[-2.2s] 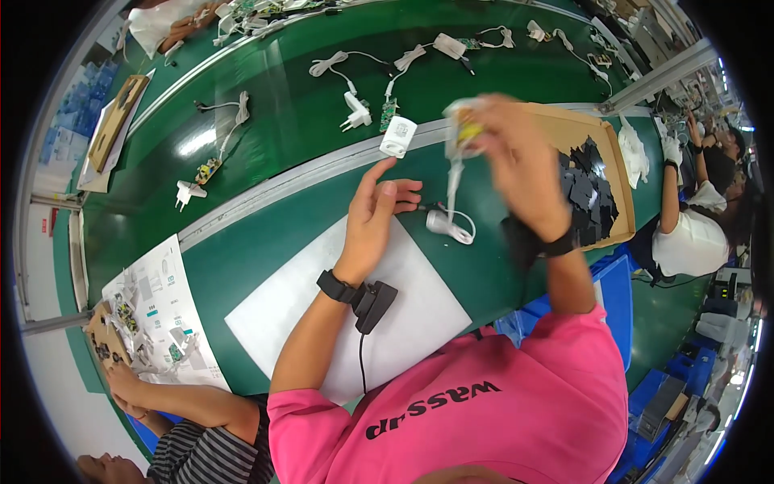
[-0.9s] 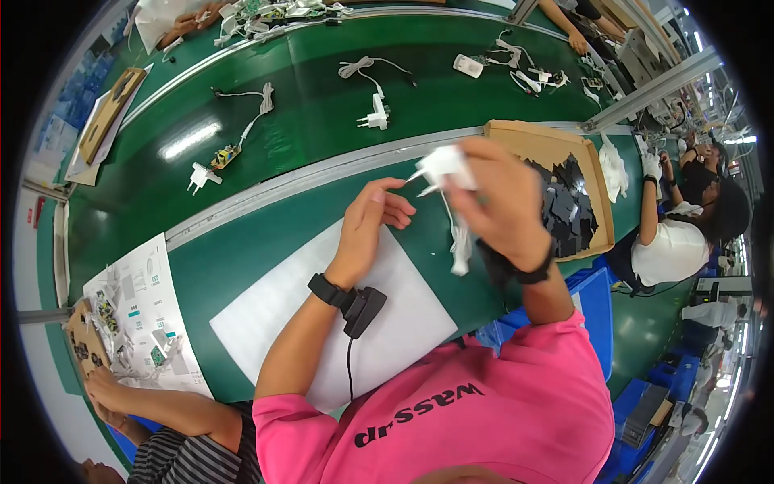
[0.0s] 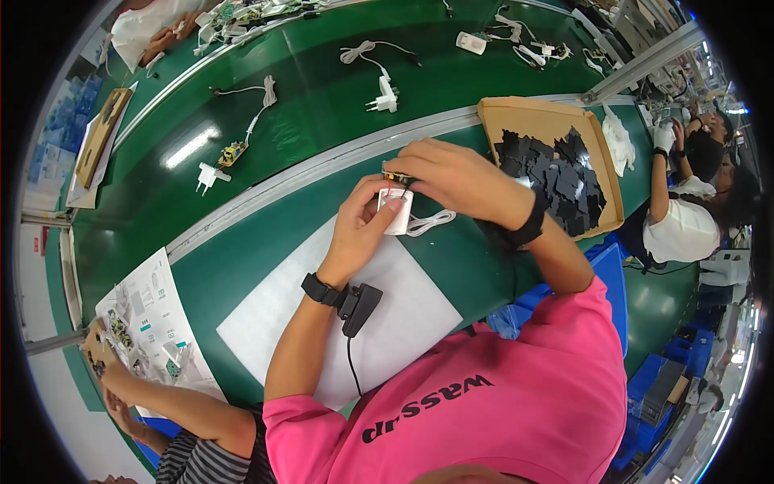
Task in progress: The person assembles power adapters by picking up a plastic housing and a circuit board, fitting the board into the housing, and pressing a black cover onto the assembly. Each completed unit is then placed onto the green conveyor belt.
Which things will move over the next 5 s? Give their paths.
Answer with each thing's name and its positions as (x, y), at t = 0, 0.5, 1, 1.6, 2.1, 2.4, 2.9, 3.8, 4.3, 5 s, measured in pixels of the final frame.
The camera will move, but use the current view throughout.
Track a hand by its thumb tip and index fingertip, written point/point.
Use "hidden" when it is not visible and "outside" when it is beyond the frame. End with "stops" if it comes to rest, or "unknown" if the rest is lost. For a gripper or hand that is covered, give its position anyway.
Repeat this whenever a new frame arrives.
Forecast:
white power adapter with circuit board and cable: (394, 203) (395, 216) (386, 215) (376, 212) (373, 215) (367, 215) (348, 204) (341, 223) (340, 226) (327, 224)
white power adapter with grey cable: (470, 42) (477, 48) (230, 9) hidden hidden hidden hidden hidden hidden hidden
black cover sheet: hidden hidden hidden hidden (525, 179) (489, 170) (377, 205) (351, 223) (350, 226) (337, 220)
left hand: (396, 204)/(400, 190) (399, 213)/(403, 196) (398, 213)/(403, 196) (383, 211)/(390, 197) (376, 210)/(381, 196) (370, 210)/(377, 196) (360, 213)/(358, 186) (324, 206)/(358, 196) (352, 221)/(358, 198) (342, 215)/(349, 201)
right hand: (417, 181)/(394, 162) (486, 57)/(483, 41) (241, 19)/(231, 0) (525, 166)/(514, 138) (529, 172)/(523, 158) (504, 167)/(499, 158) (405, 212)/(394, 208) (371, 207)/(349, 195) (385, 214)/(347, 201) (377, 236)/(339, 224)

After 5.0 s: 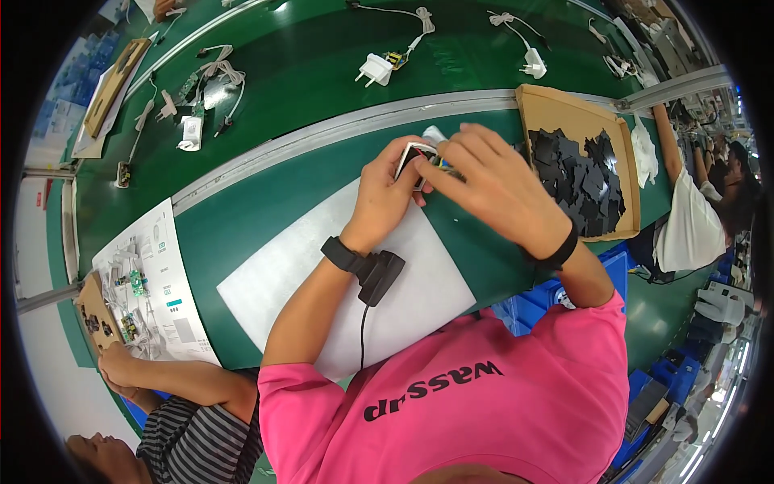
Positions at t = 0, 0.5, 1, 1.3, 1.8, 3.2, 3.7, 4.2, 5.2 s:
white power adapter with circuit board and cable: (417, 162) (408, 166) (404, 152) (405, 153) (416, 154) (410, 156) (416, 159) (410, 143) (406, 141)
left hand: (421, 157)/(428, 145) (406, 150)/(412, 134) (384, 134)/(412, 125) (381, 134)/(408, 128) (398, 142)/(418, 133) (420, 166)/(415, 139) (414, 165)/(418, 145) (402, 146)/(402, 123) (398, 140)/(404, 116)
right hand: (461, 184)/(429, 165) (435, 199)/(418, 177) (425, 168)/(413, 148) (419, 175)/(410, 154) (437, 150)/(435, 129) (425, 167)/(422, 139) (426, 169)/(414, 140) (429, 158)/(429, 125) (425, 180)/(408, 152)

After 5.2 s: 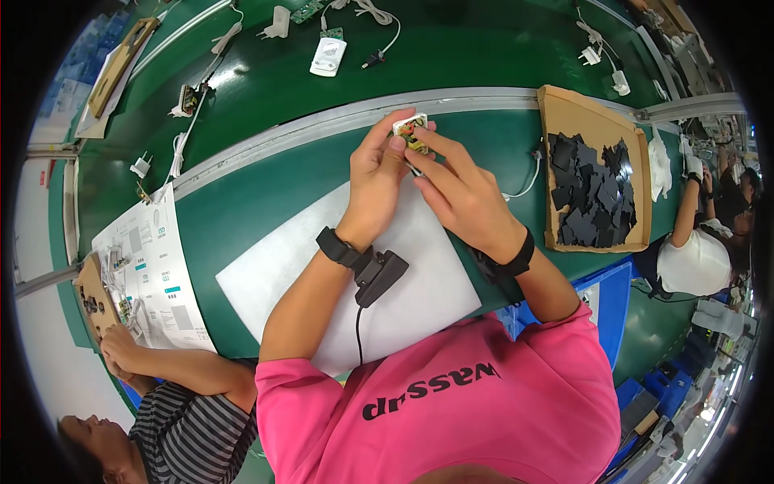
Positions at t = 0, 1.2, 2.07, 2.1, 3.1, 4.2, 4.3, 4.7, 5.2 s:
white power adapter with circuit board and cable: (412, 136) (430, 144) (435, 152) (434, 154) (430, 143) (630, 23) (602, 32) (624, 6) (624, 6)
white power adapter with circuit board and cable: (327, 57) (327, 57) (327, 57) (327, 57) (327, 57) (327, 57) (327, 57) (441, 35) (558, 162)
left hand: (404, 134)/(412, 108) (415, 132)/(432, 115) (418, 143)/(438, 135) (418, 145)/(438, 136) (429, 144)/(432, 120) (427, 142)/(435, 118) (420, 145)/(429, 121) (427, 152)/(439, 131) (414, 149)/(437, 137)
right hand: (430, 178)/(413, 148) (452, 161)/(441, 143) (438, 158)/(437, 119) (436, 161)/(430, 125) (445, 150)/(439, 132) (646, 32)/(647, 18) (600, 15)/outside (433, 44)/(439, 22) (535, 122)/(579, 82)

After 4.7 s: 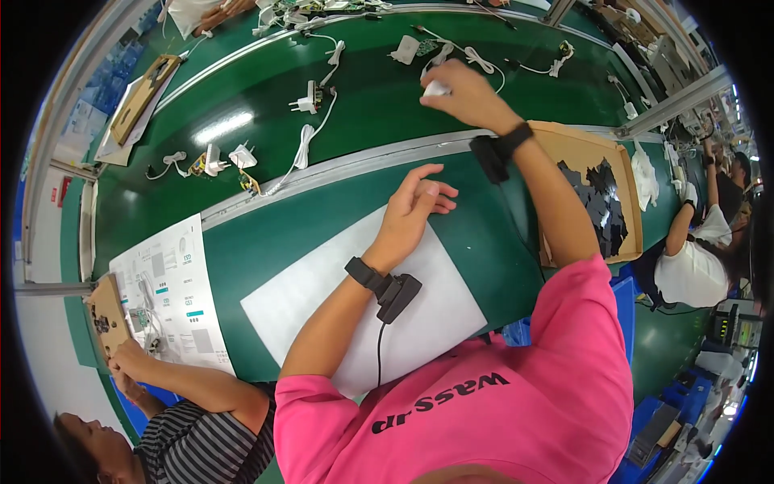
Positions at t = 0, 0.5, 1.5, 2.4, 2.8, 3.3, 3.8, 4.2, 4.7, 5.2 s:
white power adapter with circuit board and cable: (437, 90) (517, 155) (417, 233) (385, 217) (376, 217) (369, 221) (352, 221) (350, 229) (333, 231) (306, 232)
black cover sheet: hidden hidden hidden hidden (531, 178) (532, 182) (366, 222) (371, 222) (361, 220) (335, 204)
left hand: (432, 185)/(440, 169) (422, 182)/(439, 173) (423, 219)/(432, 187) (395, 203)/(404, 192) (389, 203)/(397, 190) (376, 202)/(396, 193) (344, 200)/(379, 192) (372, 217)/(383, 199) (362, 219)/(371, 203) (328, 209)/(342, 190)
right hand: (431, 97)/(434, 78) (510, 148)/(535, 110) (468, 221)/(446, 192) (525, 189)/(522, 149) (539, 193)/(534, 152) (545, 181)/(545, 164) (384, 224)/(379, 212) (406, 211)/(381, 186) (388, 265)/(361, 241) (341, 253)/(320, 235)

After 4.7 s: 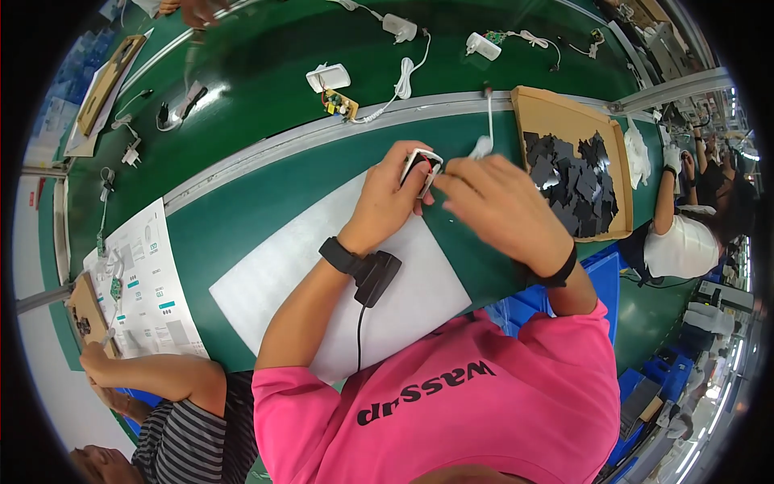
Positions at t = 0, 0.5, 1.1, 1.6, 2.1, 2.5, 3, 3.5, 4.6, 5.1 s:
white power adapter with circuit board and cable: (421, 172) (396, 170) (372, 163) (361, 170) (354, 176) (357, 173) (347, 172) (333, 175) (321, 194) (316, 190)
black cover sheet: (422, 169) (399, 152) hidden hidden hidden hidden hidden hidden hidden hidden
left hand: (426, 168)/(431, 155) (394, 155)/(406, 139) (355, 142)/(386, 131) (344, 146)/(378, 137) (342, 151)/(373, 145) (351, 160)/(375, 150) (343, 163)/(362, 151) (345, 181)/(351, 156) (337, 195)/(342, 168) (327, 191)/(333, 163)
right hand: (461, 211)/(443, 185) (419, 197)/(405, 176) (399, 183)/(375, 162) (390, 182)/(366, 166) (379, 185)/(360, 173) (393, 159)/(386, 132) (377, 171)/(368, 145) (364, 181)/(357, 157) (345, 202)/(335, 161) (345, 194)/(335, 167)

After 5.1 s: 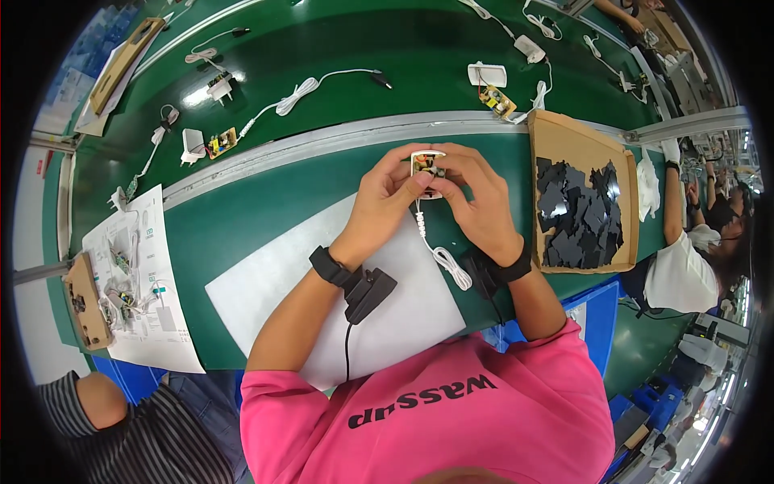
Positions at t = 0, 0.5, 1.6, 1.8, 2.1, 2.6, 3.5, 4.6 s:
white power adapter with circuit board and cable: (427, 169) (424, 177) outside stops
white power adapter with circuit board and cable: (487, 76) (487, 76) (487, 59) (576, 25) (483, 155) (354, 205) (320, 198) (286, 225)
left hand: (426, 174)/(431, 151) (422, 179)/(427, 153) (408, 172)/(419, 156) (410, 175)/(423, 159) (395, 175)/(410, 157) (392, 187)/(383, 145) (355, 200)/(348, 166) (321, 205)/(335, 187)
right hand: (438, 181)/(436, 155) (434, 187)/(427, 164) (500, 77)/(507, 55) (609, 62)/(609, 32) (553, 145)/(538, 113) (400, 201)/(385, 179) (386, 207)/(374, 192) (361, 229)/(354, 197)

